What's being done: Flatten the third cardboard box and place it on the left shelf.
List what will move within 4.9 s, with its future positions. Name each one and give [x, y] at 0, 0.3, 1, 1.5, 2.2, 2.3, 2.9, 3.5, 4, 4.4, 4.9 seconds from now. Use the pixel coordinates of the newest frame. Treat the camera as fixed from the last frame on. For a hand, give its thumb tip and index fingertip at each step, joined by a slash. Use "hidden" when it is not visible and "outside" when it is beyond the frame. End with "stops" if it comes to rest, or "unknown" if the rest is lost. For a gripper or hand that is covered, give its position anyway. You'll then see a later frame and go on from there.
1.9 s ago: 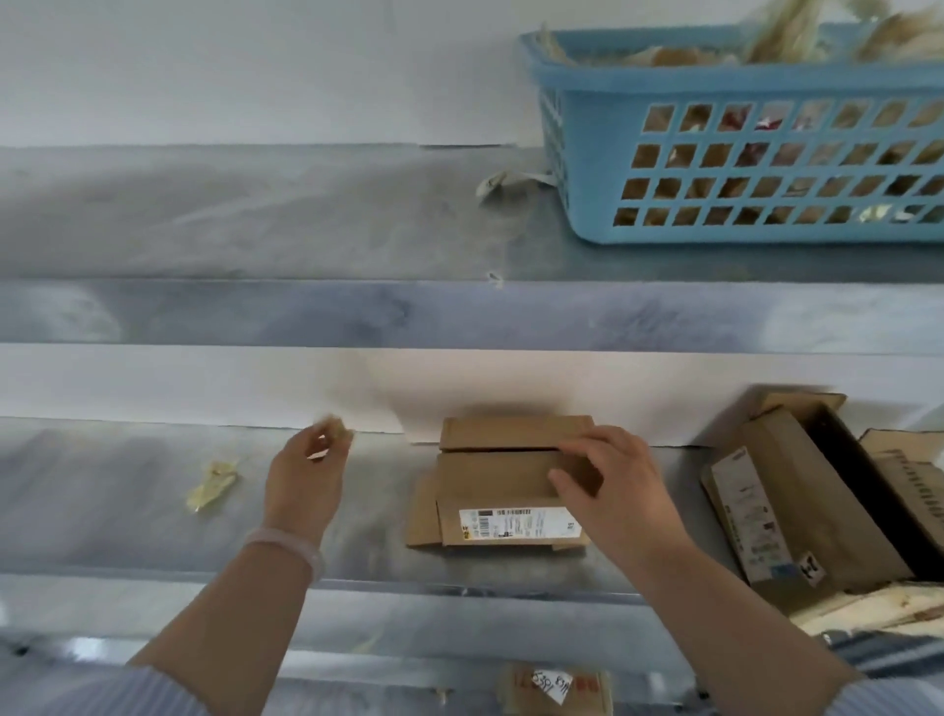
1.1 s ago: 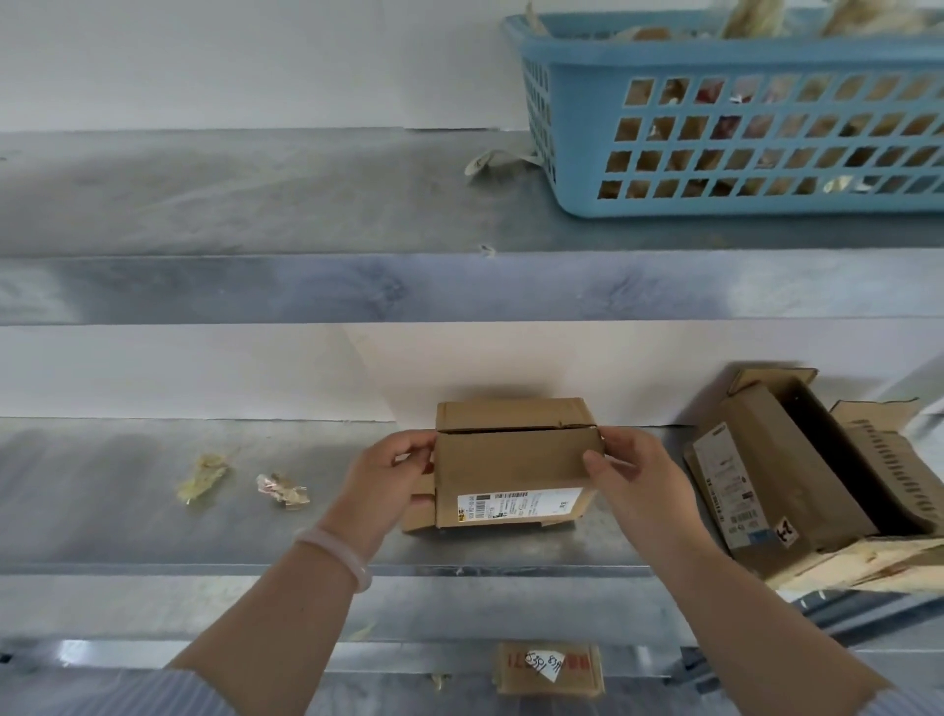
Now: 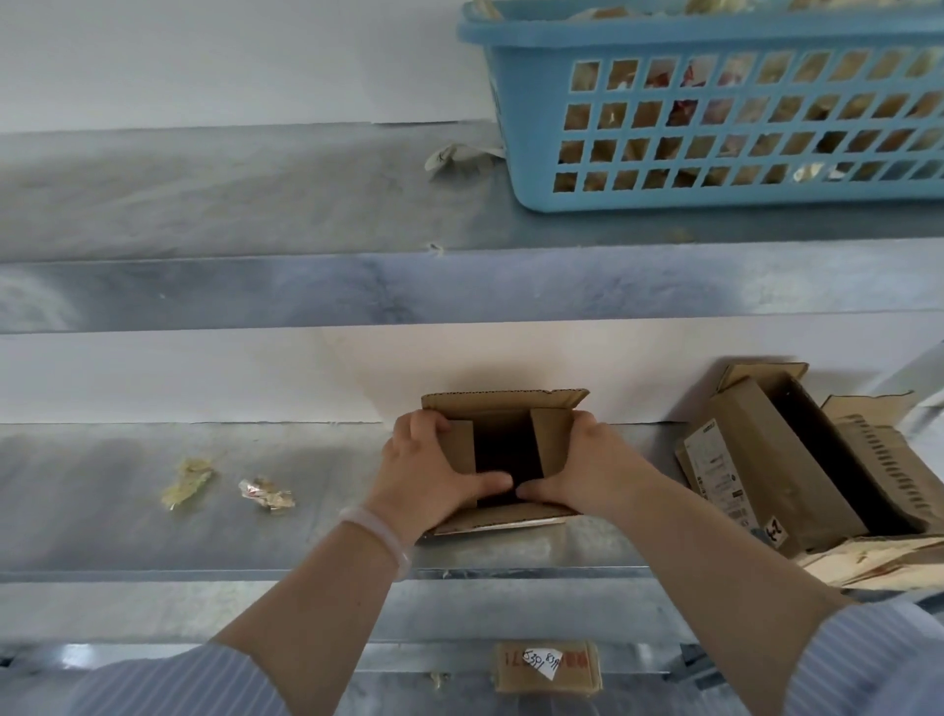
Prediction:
small brown cardboard box with white barcode label: [501, 459] [497, 451] [506, 504] [530, 507] [518, 510] [519, 508] [503, 499] [505, 503] [498, 519] [362, 534] outside
left hand: [504, 476]/[448, 428] [439, 456]/[431, 404] [449, 514]/[447, 468] [484, 520]/[476, 465] [503, 555]/[476, 468] [503, 554]/[474, 462] [500, 531]/[483, 462] [487, 524]/[467, 466] [455, 554]/[425, 498] [333, 569]/[301, 501] outside
right hand: [517, 488]/[566, 431] [560, 449]/[558, 410] [557, 506]/[567, 488] [586, 511]/[590, 487] [589, 529]/[599, 485] [587, 526]/[603, 477] [522, 519]/[533, 458] [552, 520]/[572, 456] [566, 539]/[597, 479] [454, 547]/[495, 472] outside/[75, 493]

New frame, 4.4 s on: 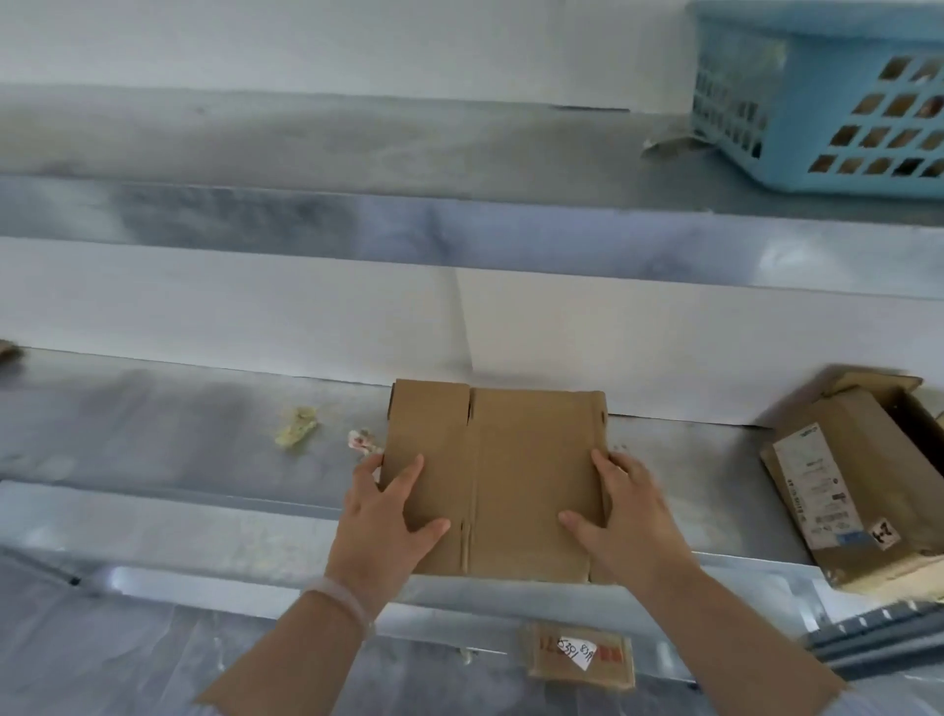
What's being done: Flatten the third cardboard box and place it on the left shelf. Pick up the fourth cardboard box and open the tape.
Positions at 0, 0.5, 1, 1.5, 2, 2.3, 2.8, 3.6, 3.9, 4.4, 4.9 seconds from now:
small brown cardboard box with white barcode label: [496, 481] [26, 493] outside outside outside outside outside hidden hidden hidden hidden
left hand: [446, 516]/[415, 452] [45, 550]/outside outside outside outside outside outside [193, 559]/[261, 475] [441, 571]/[500, 498] [742, 543]/[797, 475] [922, 534]/[910, 457]
right hand: [560, 510]/[596, 448] [166, 501]/[230, 418] outside/[47, 364] outside outside outside outside [159, 666]/[288, 610] [453, 676]/[585, 647] [798, 592]/outside outside

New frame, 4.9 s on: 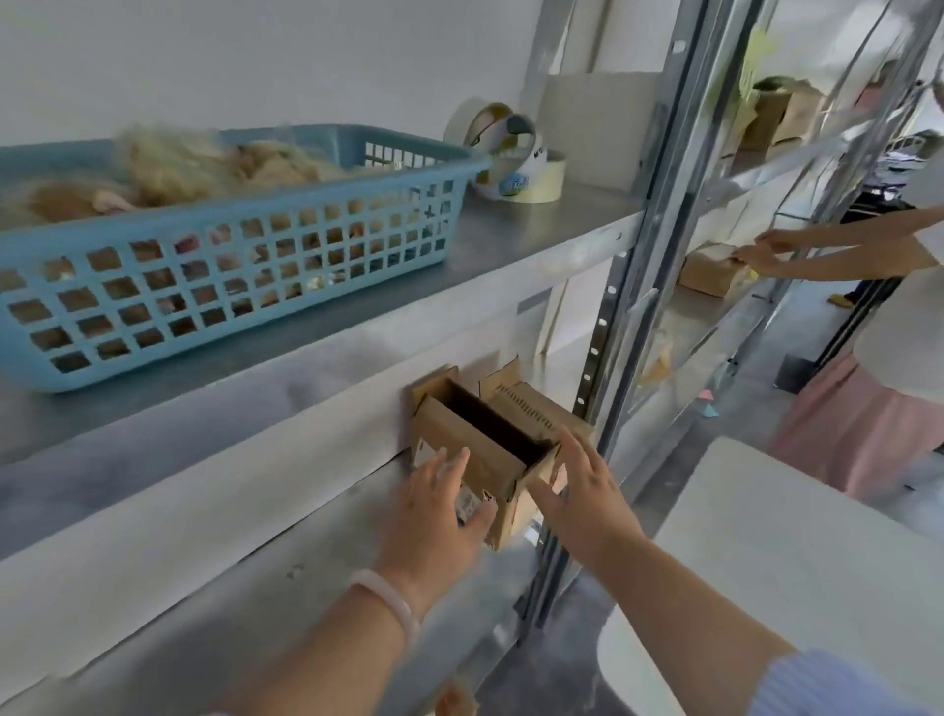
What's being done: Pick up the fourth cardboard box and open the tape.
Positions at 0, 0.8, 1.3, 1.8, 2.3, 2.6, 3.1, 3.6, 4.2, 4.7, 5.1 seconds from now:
taped brown cardboard box with white and blue label: [472, 450] [438, 475] [412, 490] [329, 528] [291, 580] [314, 578] [318, 559] [319, 559] [319, 559] [321, 561] [331, 555]
left hand: [492, 498]/[465, 441] [467, 485]/[441, 452] [398, 550]/[372, 495] [211, 543]/[214, 508] [208, 619]/[192, 587] [258, 630]/[232, 623] [261, 627]/[238, 640] [239, 623]/[234, 620] [238, 629]/[244, 629] [238, 609]/[230, 629] [243, 614]/[259, 551]
right hand: [529, 474]/[558, 422] [475, 487]/[485, 466] [442, 497]/[462, 450] [373, 554]/[342, 477] [306, 606]/[277, 549] [316, 608]/[275, 546] [316, 593]/[282, 531] [317, 587]/[284, 526] [317, 590]/[285, 529] [321, 600]/[288, 536] [364, 531]/[362, 471]

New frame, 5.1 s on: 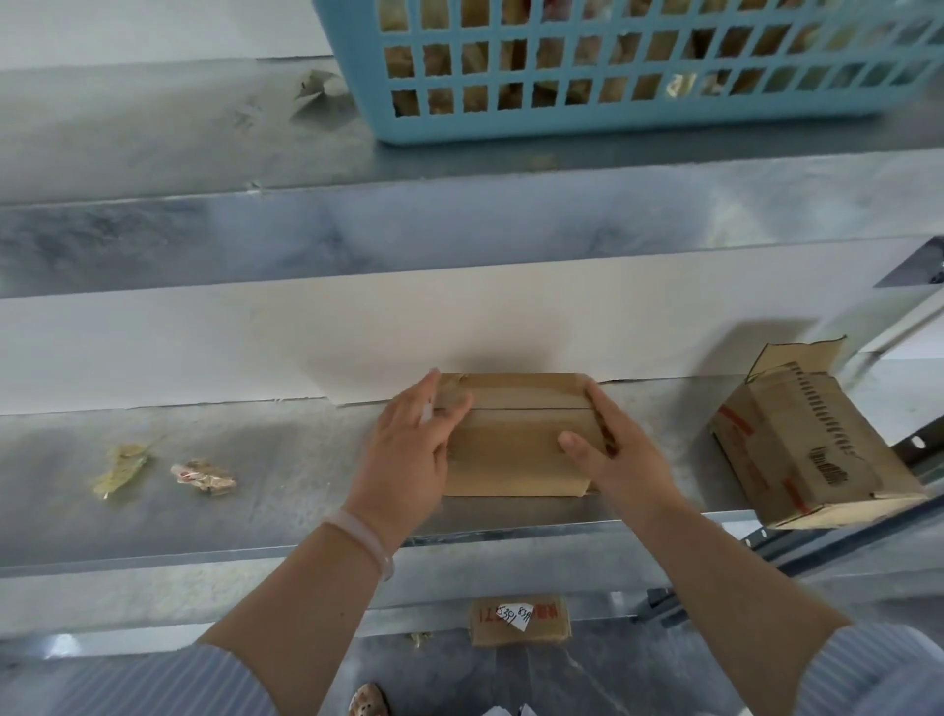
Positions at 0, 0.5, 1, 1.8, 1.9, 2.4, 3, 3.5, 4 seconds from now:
taped brown cardboard box with white and blue label: [518, 434] [524, 441] [530, 442] [528, 445] [527, 444] [527, 442] [530, 446] [529, 454] [527, 461]
left hand: [438, 435]/[468, 395] [534, 425]/[511, 390] [536, 427]/[508, 395] [528, 428]/[509, 391] [529, 429]/[508, 393] [537, 427]/[510, 393] [532, 434]/[510, 403] [526, 444]/[511, 411] [523, 451]/[516, 413]
right hand: [558, 431]/[581, 376] [591, 459]/[589, 434] [598, 461]/[600, 461] [601, 458]/[594, 469] [602, 453]/[591, 462] [596, 450]/[604, 422] [611, 405]/[607, 411] [625, 411]/[610, 389] [592, 411]/[578, 427]

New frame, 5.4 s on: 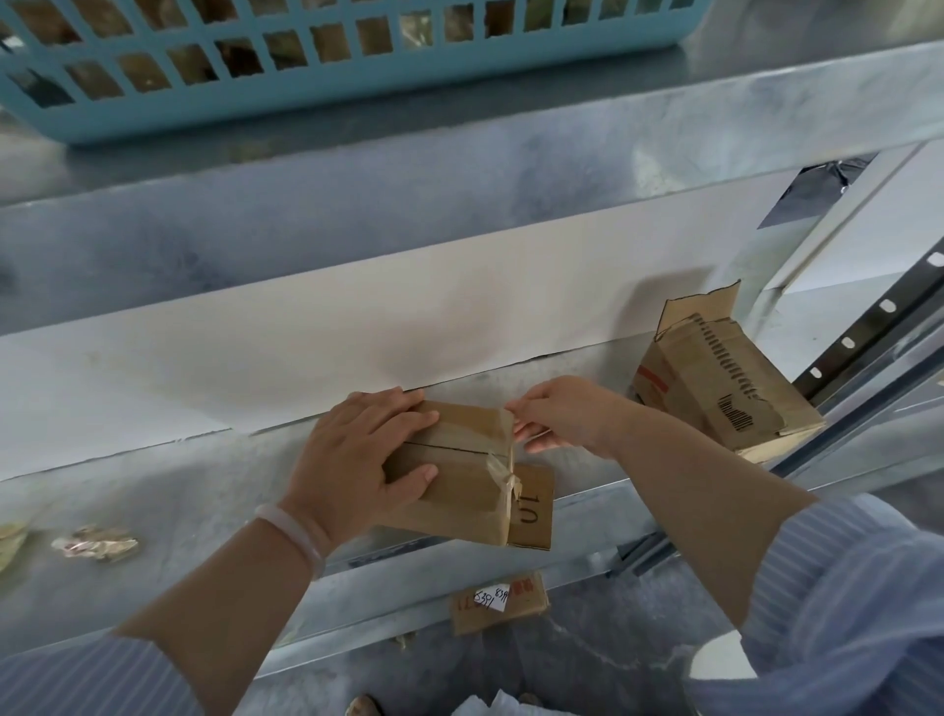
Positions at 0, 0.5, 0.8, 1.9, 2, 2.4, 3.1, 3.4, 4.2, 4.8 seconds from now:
taped brown cardboard box with white and blue label: [447, 468] [448, 477] [448, 476] [450, 463] [449, 463] [446, 463] [447, 458] [453, 457] [426, 449] [426, 448]
left hand: [431, 464]/[428, 422] [428, 472]/[429, 426] [428, 468]/[432, 424] [441, 453]/[436, 410] [441, 453]/[436, 410] [441, 453]/[436, 410] [445, 445]/[436, 405] [440, 428]/[443, 393] [358, 482]/[348, 471] [343, 476]/[338, 473]
right hand: [503, 412]/[506, 426] [513, 428]/[509, 429] [521, 395]/[518, 409] [538, 396]/[543, 384] [532, 401]/[545, 384] [520, 412]/[501, 409] [499, 422]/[519, 412] [476, 390]/[458, 353] [392, 457]/[375, 400] [393, 457]/[371, 400]

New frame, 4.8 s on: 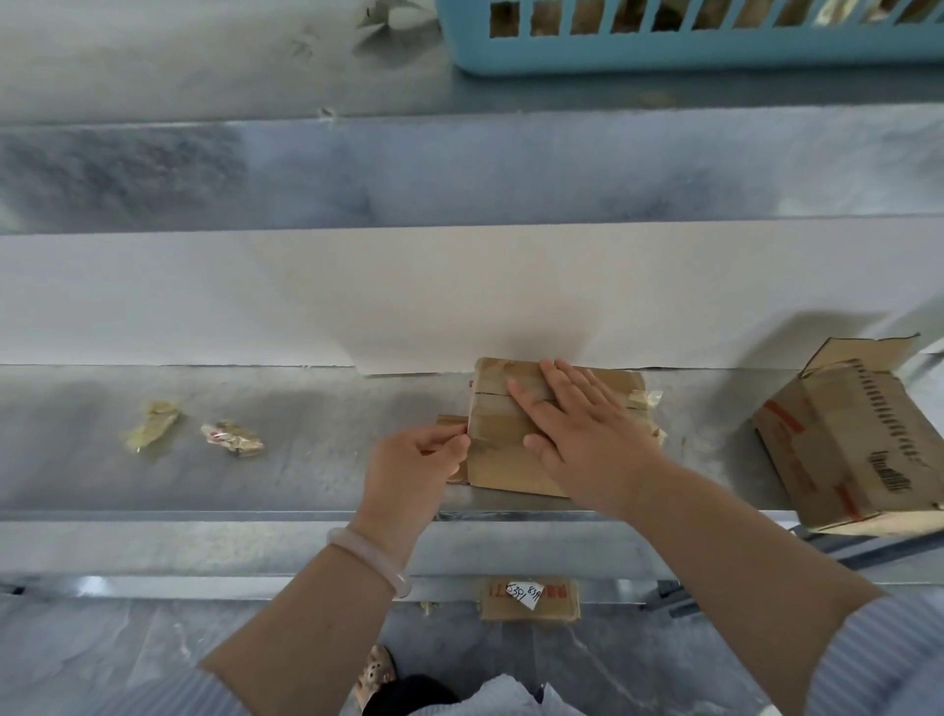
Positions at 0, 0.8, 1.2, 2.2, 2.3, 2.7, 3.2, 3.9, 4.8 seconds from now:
taped brown cardboard box with white and blue label: [555, 427] [552, 433] [552, 433] [549, 435] [549, 435] [550, 433] [543, 444] stops
left hand: [469, 432]/[469, 428] [464, 451]/[469, 469] [467, 454]/[471, 470] [446, 393]/[446, 408] [447, 390]/[449, 407] [473, 410]/[452, 425] [453, 392]/[470, 402] [448, 397]/[457, 408] [462, 382]/[460, 385]
right hand: [521, 426]/[508, 369] [522, 433]/[507, 375] [522, 433]/[506, 377] [522, 435]/[506, 378] [522, 434]/[506, 377] [522, 436]/[506, 376] [524, 460]/[495, 400] [522, 444]/[495, 408] [524, 440]/[497, 406]

